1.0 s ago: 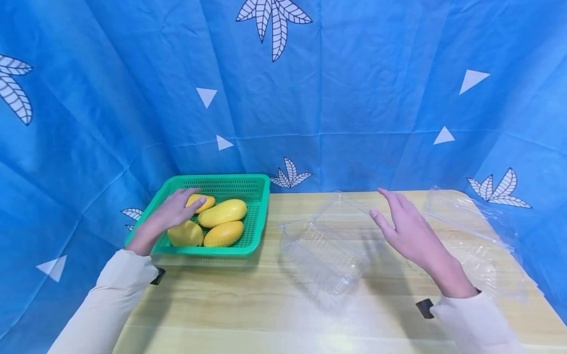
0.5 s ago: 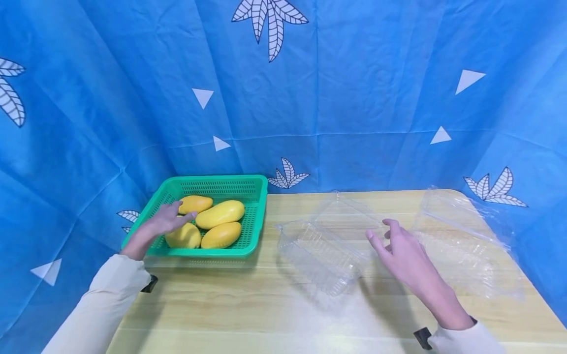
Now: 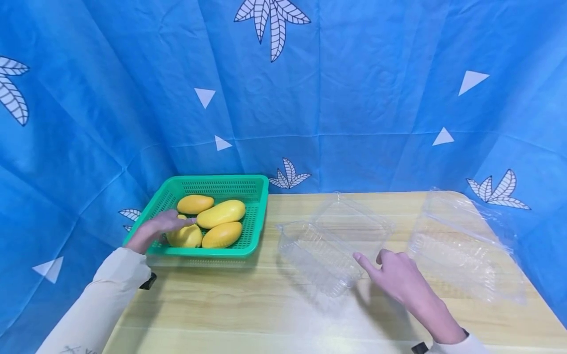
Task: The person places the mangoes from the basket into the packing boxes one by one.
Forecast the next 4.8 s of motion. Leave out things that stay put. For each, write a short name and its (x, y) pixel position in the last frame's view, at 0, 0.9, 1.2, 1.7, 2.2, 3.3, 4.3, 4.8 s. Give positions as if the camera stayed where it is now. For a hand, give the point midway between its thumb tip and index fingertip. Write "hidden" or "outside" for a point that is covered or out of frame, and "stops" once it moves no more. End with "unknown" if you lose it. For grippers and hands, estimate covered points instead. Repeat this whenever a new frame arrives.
clear plastic clamshell box: (334, 248) (329, 258) (329, 261) (326, 263) (330, 266) (331, 253) (328, 237) (328, 236)
large yellow mango: (184, 234) (184, 234) (184, 234) (184, 234) (184, 231) (180, 231) (188, 203) (189, 193)
left hand: (179, 218) (179, 224) (182, 227) (180, 227) (179, 228) (179, 223) (183, 196) (183, 188)
right hand: (364, 262) (359, 281) (364, 279) (364, 268) (373, 273) (373, 260) (366, 240) (363, 238)

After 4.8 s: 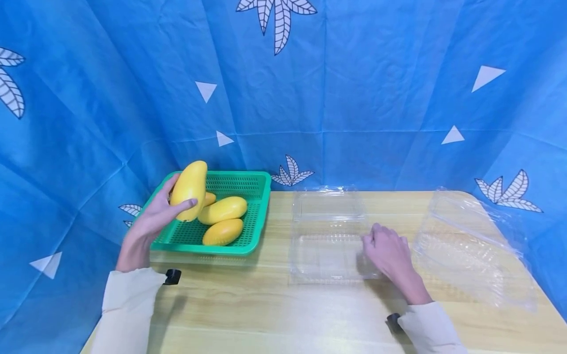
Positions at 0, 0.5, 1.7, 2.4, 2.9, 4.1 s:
large yellow mango: (189, 191) (183, 183) (196, 183) (213, 184) (235, 189) (260, 200)
left hand: (183, 185) (170, 180) (185, 178) (203, 179) (229, 183) (256, 196)

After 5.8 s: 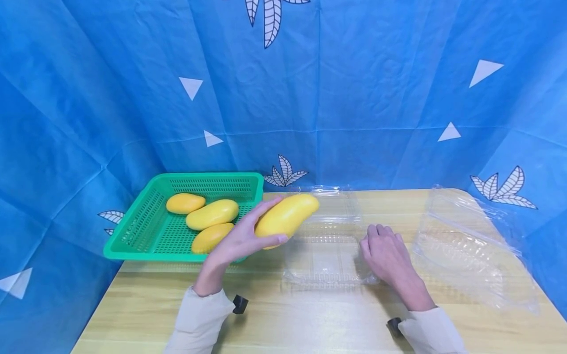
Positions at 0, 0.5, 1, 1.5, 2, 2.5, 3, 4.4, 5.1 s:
large yellow mango: (286, 219) (302, 228) (312, 234) (321, 244) (328, 252) (329, 264) (329, 265) (324, 262) (321, 261)
left hand: (282, 217) (297, 226) (305, 230) (315, 243) (321, 250) (323, 264) (319, 263) (312, 251) (275, 219)

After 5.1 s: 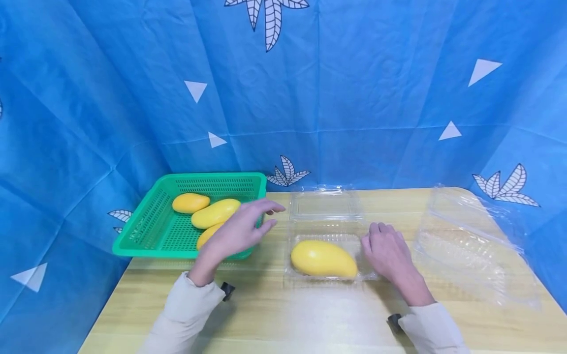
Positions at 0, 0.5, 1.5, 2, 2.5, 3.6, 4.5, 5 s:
small orange-yellow mango: (212, 236) (212, 236) (212, 236) (220, 236) (219, 236) (216, 234) (220, 215) (216, 210)
left hand: (277, 217) (251, 206) (235, 217) (229, 229) (228, 233) (221, 233) (223, 211) (221, 199)

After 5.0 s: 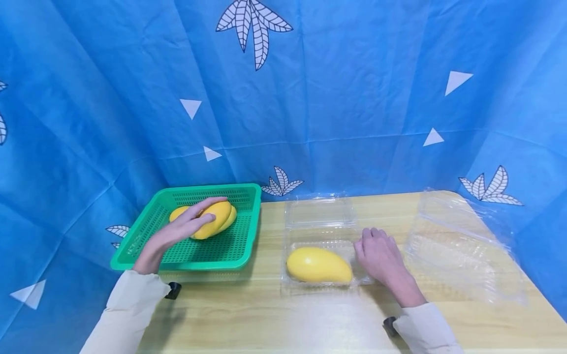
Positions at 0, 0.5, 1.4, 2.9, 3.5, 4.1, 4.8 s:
small orange-yellow mango: (212, 219) (219, 214) (215, 202) (243, 210) (254, 213) (261, 216) (269, 219)
left hand: (217, 209) (217, 200) (206, 186) (240, 194) (253, 200) (261, 203) (272, 207)

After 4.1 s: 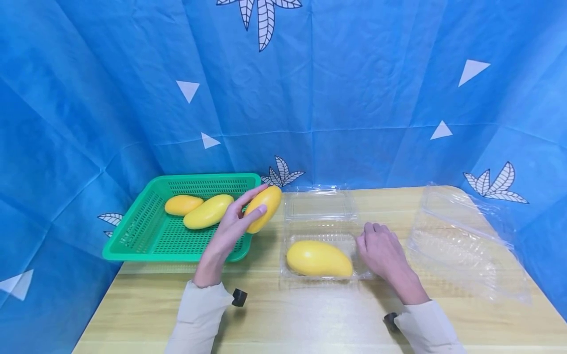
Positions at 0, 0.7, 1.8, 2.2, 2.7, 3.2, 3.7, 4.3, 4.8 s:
small orange-yellow mango: (262, 209) (271, 213) (295, 220) (299, 222) (307, 225) (317, 227) (323, 230) (331, 232) (335, 234)
left hand: (262, 196) (274, 201) (295, 214) (299, 217) (306, 221) (314, 222) (319, 225) (323, 223) (323, 231)

